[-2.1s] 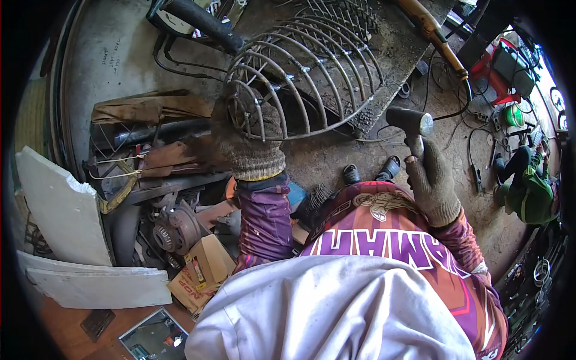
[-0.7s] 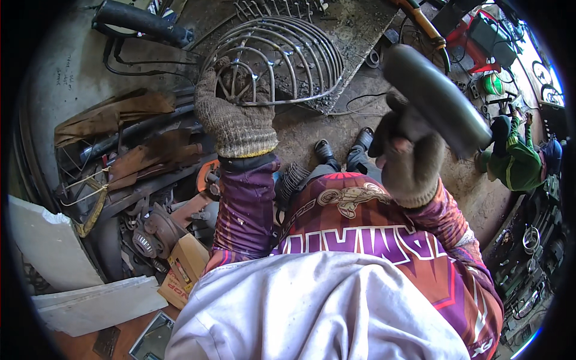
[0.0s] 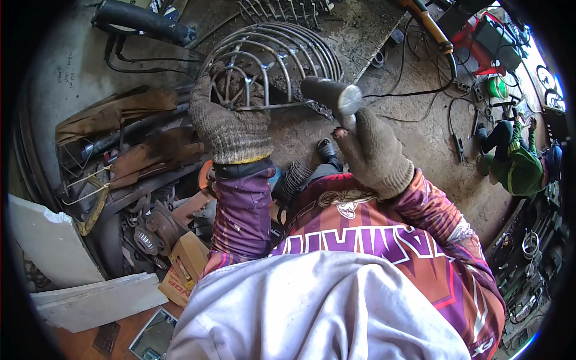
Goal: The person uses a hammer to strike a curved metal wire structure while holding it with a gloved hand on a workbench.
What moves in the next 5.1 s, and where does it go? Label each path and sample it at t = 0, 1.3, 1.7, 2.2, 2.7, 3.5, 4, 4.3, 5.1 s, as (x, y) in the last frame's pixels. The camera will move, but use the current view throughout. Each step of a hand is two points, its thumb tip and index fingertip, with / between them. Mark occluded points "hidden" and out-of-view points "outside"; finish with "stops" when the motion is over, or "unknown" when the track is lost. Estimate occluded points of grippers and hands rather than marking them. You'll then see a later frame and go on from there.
curved metal wire cage: (270, 66) (249, 63) (254, 65) (244, 68) (252, 64) (256, 65) (262, 57) (260, 56) (271, 57)
metal hammer: (335, 99) (404, 93) (403, 102) (373, 114) (367, 127) (350, 125) (356, 126) (444, 141) (395, 110)
left hand: (200, 82)/(213, 64) (155, 108)/(165, 80) (159, 109)/(165, 80) (184, 93)/(192, 73) (217, 80)/(225, 63) (238, 70)/(231, 57) (273, 71)/(246, 53) (251, 63)/(237, 48) (170, 82)/(186, 63)
right hand: (336, 136)/(345, 112) (384, 130)/(387, 110) (386, 139)/(391, 118) (373, 154)/(377, 127) (372, 165)/(372, 132) (362, 173)/(368, 135) (366, 167)/(372, 132) (399, 188)/(406, 143) (390, 148)/(391, 132)

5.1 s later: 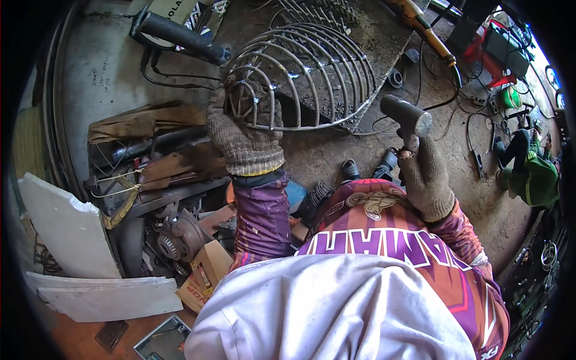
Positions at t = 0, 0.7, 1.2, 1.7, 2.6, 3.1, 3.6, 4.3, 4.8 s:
curved metal wire cage: (299, 77) (311, 80) (313, 77) (306, 79) (309, 76) (315, 78) (297, 74) (309, 67) (312, 67)
metal hammer: (406, 121) (397, 131) (397, 131) (400, 125) (462, 189) (408, 126) (367, 123) (423, 110) (426, 114)
left hand: (213, 95)/(227, 79) (225, 97)/(236, 81) (226, 99)/(235, 81) (237, 85)/(251, 70) (267, 76)/(279, 66) (261, 79)/(273, 70) (250, 76)/(258, 67) (214, 91)/(231, 67) (220, 92)/(236, 74)
right hand: (403, 155)/(404, 141) (397, 164)/(400, 142) (396, 162)/(401, 140) (398, 159)/(403, 136) (401, 191)/(399, 159) (401, 161)/(408, 138) (375, 158)/(378, 139) (412, 144)/(410, 117) (410, 149)/(410, 123)

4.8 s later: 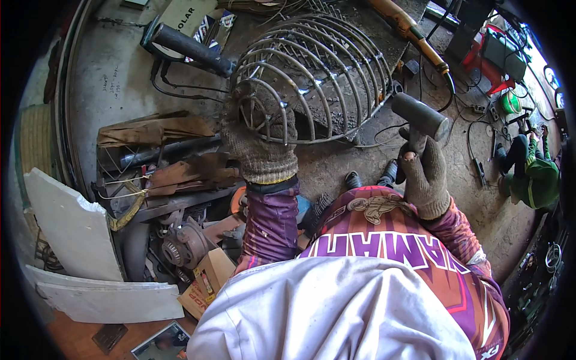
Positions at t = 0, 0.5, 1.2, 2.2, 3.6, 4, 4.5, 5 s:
curved metal wire cage: (311, 79) (320, 62) (365, 52) (343, 131) (295, 139) (318, 137) (321, 108) (342, 82)
metal hammer: (419, 121) (430, 82) (456, 63) (370, 38) (345, 58) (305, 55) (396, 119) (372, 122)
left hand: (228, 101)/(243, 85) (228, 93)/(238, 73) (290, 114)/(313, 97) (313, 90)/(307, 67) (260, 147)/(242, 139) (288, 123)/(275, 108) (291, 95)/(277, 93) (328, 90)/(307, 89)
right hand: (405, 155)/(406, 130) (425, 91)/(408, 84) (447, 59)/(432, 43) (361, 69)/(340, 42) (345, 129)/(346, 96) (324, 110)/(322, 80) (388, 149)/(387, 119) (384, 145)/(386, 118)

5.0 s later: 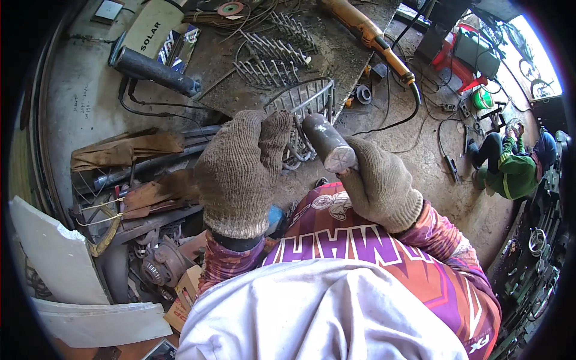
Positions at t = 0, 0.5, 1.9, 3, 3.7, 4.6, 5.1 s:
curved metal wire cage: (297, 110) (297, 109) (266, 115) (238, 114) (234, 116) (268, 110) (279, 123)
metal hammer: (330, 146) (343, 127) (336, 118) (308, 75) (302, 69) (304, 145) (373, 207)
left hand: (282, 121)/(262, 120) (277, 112)/(257, 114) (231, 109)/(223, 117) (197, 105)/(199, 85) (202, 110)/(204, 77) (242, 124)/(230, 123) (264, 131)/(249, 138)
right hand: (343, 168)/(344, 141) (352, 159)/(357, 134) (339, 151)/(341, 130) (281, 112)/(298, 91) (278, 108)/(293, 88) (309, 172)/(307, 137) (326, 195)/(325, 157)

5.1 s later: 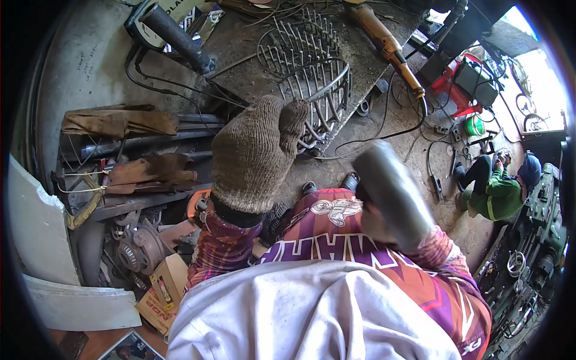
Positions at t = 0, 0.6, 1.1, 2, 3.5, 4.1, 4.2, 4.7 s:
curved metal wire cage: (315, 103) (292, 106) (273, 104) (269, 96) (290, 97) (276, 101) (274, 102) (257, 101)
metal hammer: (392, 194) (355, 115) (327, 90) (321, 83) (357, 111) (333, 95) (330, 89) (314, 70)
left hand: (300, 108)/(280, 112) (264, 96)/(254, 97) (245, 90)/(243, 78) (243, 91)/(248, 73) (253, 100)/(250, 93) (247, 99)/(250, 89) (244, 98)/(248, 89) (227, 91)/(232, 84)
right hand: (349, 180)/(352, 144) (343, 148)/(352, 130) (297, 129)/(317, 77) (298, 118)/(308, 67) (351, 144)/(355, 127) (314, 131)/(328, 93) (306, 128)/(322, 84) (294, 106)/(304, 78)

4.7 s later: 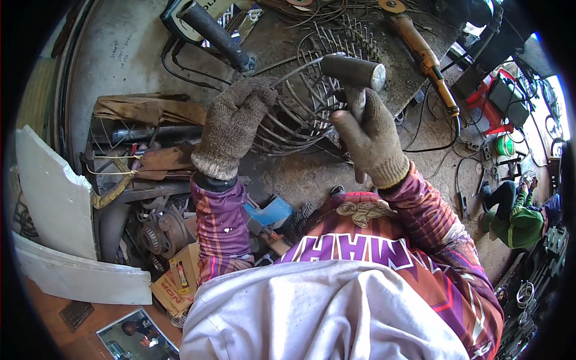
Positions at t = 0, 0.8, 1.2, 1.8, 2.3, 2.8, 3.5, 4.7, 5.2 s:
curved metal wire cage: (297, 108) (311, 111) (299, 101) (312, 97) (324, 96) (308, 81) (303, 79) (301, 88) (307, 79)
metal hammer: (355, 83) (378, 100) (391, 97) (407, 97) (398, 80) (398, 78) (398, 94) (383, 90) hidden
left hand: (268, 96)/(272, 88) (279, 104)/(284, 99) (267, 100)/(268, 96) (266, 83)/(267, 76) (274, 69)/(281, 71) (255, 46)/(256, 47) (256, 42)/(260, 45) (245, 58)/(249, 56) (261, 40)/(264, 44)
right hand: (333, 117)/(344, 89) (368, 121)/(345, 120) (395, 111)/(375, 121) (404, 108)/(391, 114) (396, 93)/(379, 95) (390, 85)/(378, 86) (389, 98)/(401, 92) (376, 95)/(388, 90) unknown

